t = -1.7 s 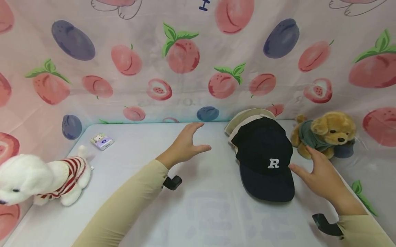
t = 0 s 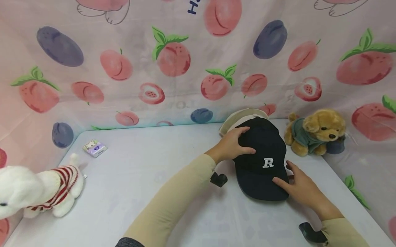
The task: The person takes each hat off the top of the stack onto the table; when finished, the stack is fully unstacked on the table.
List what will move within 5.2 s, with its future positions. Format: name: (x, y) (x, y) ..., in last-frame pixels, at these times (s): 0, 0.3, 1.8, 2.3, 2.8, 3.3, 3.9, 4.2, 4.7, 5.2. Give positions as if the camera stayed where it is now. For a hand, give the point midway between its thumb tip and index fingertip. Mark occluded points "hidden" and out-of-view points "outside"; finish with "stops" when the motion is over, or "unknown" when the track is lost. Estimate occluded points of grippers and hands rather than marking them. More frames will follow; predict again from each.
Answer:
navy baseball cap with white R: (261, 157) (261, 157) (261, 158) (263, 158) (261, 157) (251, 154) (235, 151) (226, 151) (206, 154) (185, 157)
left hand: (253, 138) (253, 139) (257, 138) (257, 138) (249, 134) (238, 131) (218, 127) (207, 128) (186, 131) (170, 130)
right hand: (281, 168) (280, 169) (279, 170) (282, 169) (283, 166) (273, 163) (257, 160) (248, 160) (230, 165) (211, 172)

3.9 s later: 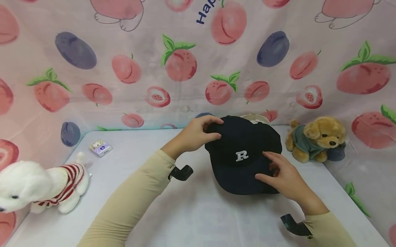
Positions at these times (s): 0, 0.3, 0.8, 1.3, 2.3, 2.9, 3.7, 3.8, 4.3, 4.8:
navy baseball cap with white R: (238, 154) (229, 154) (210, 156) (190, 158) (168, 158) (158, 154) (145, 147) (144, 146) (140, 146) (140, 146)
left hand: (223, 130) (212, 130) (192, 132) (176, 131) (150, 132) (142, 128) (134, 120) (132, 120) (129, 121) (129, 122)
right hand: (259, 163) (250, 163) (233, 167) (214, 174) (192, 167) (180, 163) (166, 157) (164, 156) (159, 157) (158, 157)

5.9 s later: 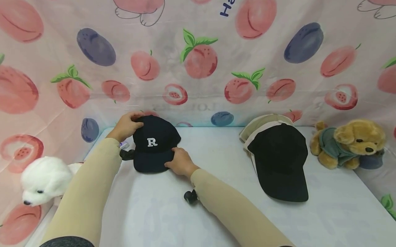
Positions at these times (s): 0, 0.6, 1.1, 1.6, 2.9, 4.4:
left hand: (146, 119) (142, 119) (142, 118) (152, 118) (198, 128) (256, 138)
right hand: (171, 156) (167, 154) (165, 153) (172, 152) (233, 157) (295, 169)

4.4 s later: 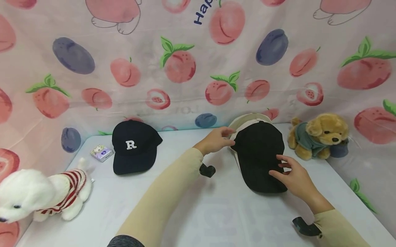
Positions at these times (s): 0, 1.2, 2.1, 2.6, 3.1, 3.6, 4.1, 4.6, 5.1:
plain black baseball cap: (260, 156) (261, 156) (263, 157) (259, 159) (253, 153) (241, 148) (226, 145) (213, 143) (203, 142)
left hand: (236, 137) (249, 135) (255, 138) (253, 137) (242, 131) (229, 126) (212, 122) (200, 120) (191, 118)
right hand: (273, 163) (278, 167) (279, 165) (276, 164) (271, 157) (260, 151) (247, 152) (233, 154) (221, 154)

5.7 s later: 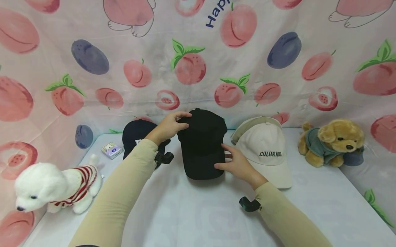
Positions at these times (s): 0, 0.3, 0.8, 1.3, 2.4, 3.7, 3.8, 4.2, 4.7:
plain black baseball cap: (202, 143) (197, 142) (193, 142) (191, 144) (187, 143) (181, 143) (181, 143) (177, 142) (178, 143)
left hand: (191, 120) (188, 120) (183, 122) (180, 124) (178, 124) (170, 127) stops
right hand: (219, 153) (215, 153) (209, 153) (205, 154) (199, 156) unknown

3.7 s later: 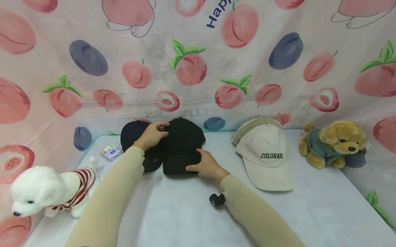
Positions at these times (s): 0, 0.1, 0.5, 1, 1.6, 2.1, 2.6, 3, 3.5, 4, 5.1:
left hand: (170, 128) (170, 128) (169, 127) (170, 126) (180, 126) (196, 129) (212, 133) (228, 139) (240, 141) (247, 143) (249, 138)

